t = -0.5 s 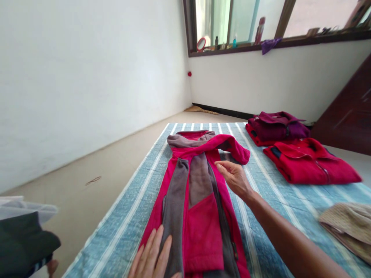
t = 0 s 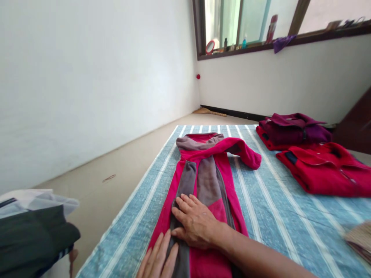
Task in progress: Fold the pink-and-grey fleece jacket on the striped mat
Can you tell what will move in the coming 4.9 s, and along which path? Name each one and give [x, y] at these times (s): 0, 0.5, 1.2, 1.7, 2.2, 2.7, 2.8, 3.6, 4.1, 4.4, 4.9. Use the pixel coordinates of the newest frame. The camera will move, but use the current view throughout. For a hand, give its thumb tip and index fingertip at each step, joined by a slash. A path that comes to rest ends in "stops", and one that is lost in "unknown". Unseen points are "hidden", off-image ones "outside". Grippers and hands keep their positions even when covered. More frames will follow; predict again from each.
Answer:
pink-and-grey fleece jacket: [204, 197] [207, 195] [205, 185] [206, 176] [205, 172] [209, 171] stops
right hand: [170, 235]/[170, 210] [176, 234]/[172, 217] [184, 221]/[181, 226] unknown

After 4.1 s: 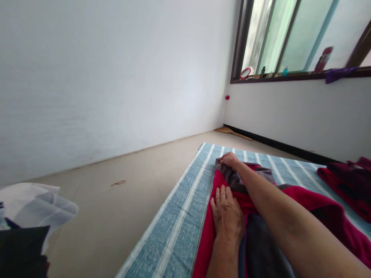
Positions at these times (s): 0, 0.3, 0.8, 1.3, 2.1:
pink-and-grey fleece jacket: [256, 225] [257, 226] [258, 225] [255, 223] [250, 215]
left hand: [231, 201]/[228, 187] [230, 201]/[228, 187] [230, 201]/[228, 185] [228, 198]/[223, 185] [224, 193]/[218, 183]
right hand: [217, 161]/[219, 160] [213, 161]/[214, 158] [216, 162]/[216, 158] [215, 162]/[216, 159] [296, 212]/[287, 195]

